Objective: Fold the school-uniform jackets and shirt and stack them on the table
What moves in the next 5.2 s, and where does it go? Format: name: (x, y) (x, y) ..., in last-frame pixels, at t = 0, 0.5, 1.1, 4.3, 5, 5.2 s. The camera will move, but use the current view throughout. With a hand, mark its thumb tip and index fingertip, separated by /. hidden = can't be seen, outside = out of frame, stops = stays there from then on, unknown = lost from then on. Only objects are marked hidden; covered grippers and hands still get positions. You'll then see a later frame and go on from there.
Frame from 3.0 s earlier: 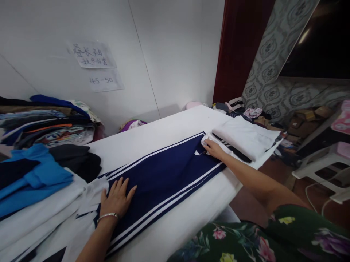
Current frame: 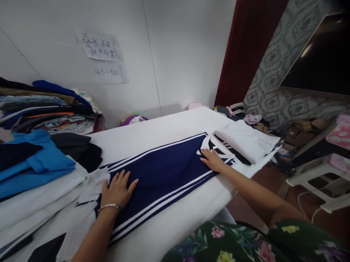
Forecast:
navy jacket with white stripes: (164, 173) (165, 173) (162, 175) (201, 158) (200, 161) (199, 160)
left hand: (134, 182)/(128, 173) (135, 181)/(129, 173) (128, 186)/(124, 177) (208, 148)/(197, 142) (198, 146)/(190, 141) (194, 152)/(185, 147)
right hand: (201, 159)/(200, 151) (206, 165)/(206, 157) (200, 159)/(199, 153) (214, 134)/(209, 138) (198, 144)/(195, 133) (196, 143)/(195, 136)

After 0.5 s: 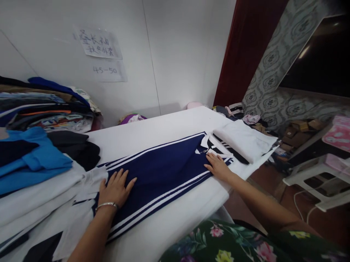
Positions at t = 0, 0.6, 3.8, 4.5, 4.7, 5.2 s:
navy jacket with white stripes: (163, 172) (161, 174) (199, 156) (199, 159) stops
left hand: (133, 179)/(127, 171) (126, 184)/(122, 176) (207, 147)/(196, 141) (196, 144)/(189, 140) (192, 150)/(183, 146) (174, 143)/(171, 142)
right hand: (205, 164)/(205, 156) (199, 157)/(198, 151) (213, 133)/(207, 136) (197, 142)/(194, 132) (195, 141)/(194, 135) (197, 141)/(196, 136)

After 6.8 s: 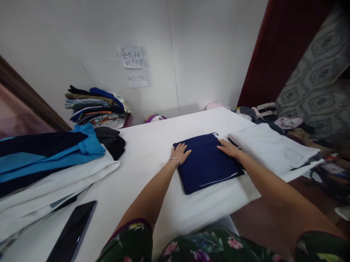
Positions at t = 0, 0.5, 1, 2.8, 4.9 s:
navy jacket with white stripes: (207, 162) (208, 160) (191, 166) (189, 166) (232, 115)
left hand: (190, 150)/(187, 145) (188, 155)/(182, 152) (170, 163)/(167, 162) (166, 163)/(162, 160) (221, 134)/(220, 136)
right hand: (217, 147)/(217, 141) (238, 161)/(238, 155) (219, 175)/(219, 163) (221, 160)/(215, 147) (227, 136)/(221, 132)

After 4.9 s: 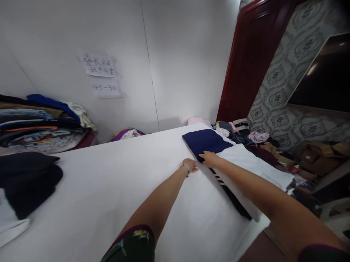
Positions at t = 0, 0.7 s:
navy jacket with white stripes: (207, 141) (203, 155)
left hand: (199, 159)/(197, 160) (136, 225)/(132, 224)
right hand: (205, 160)/(199, 155) (157, 239)/(149, 230)

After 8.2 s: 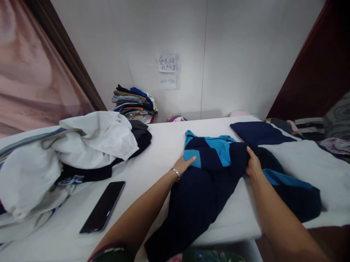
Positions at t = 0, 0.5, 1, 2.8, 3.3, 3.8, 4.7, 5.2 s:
navy and light blue jacket: (216, 178) (208, 179) (205, 181) (179, 166) (187, 180) (194, 179) (200, 185) (170, 147)

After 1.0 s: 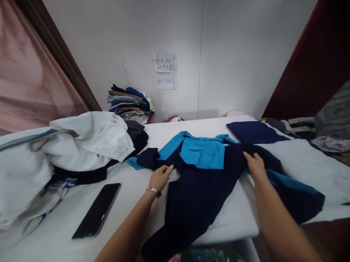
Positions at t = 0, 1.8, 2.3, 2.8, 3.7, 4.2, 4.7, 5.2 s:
navy and light blue jacket: (202, 182) (176, 167) (185, 181) (191, 180) (197, 185) (166, 148) (174, 157) (173, 158)
right hand: (244, 153)/(246, 152) (227, 172)/(227, 170) (213, 142)/(218, 138) unknown

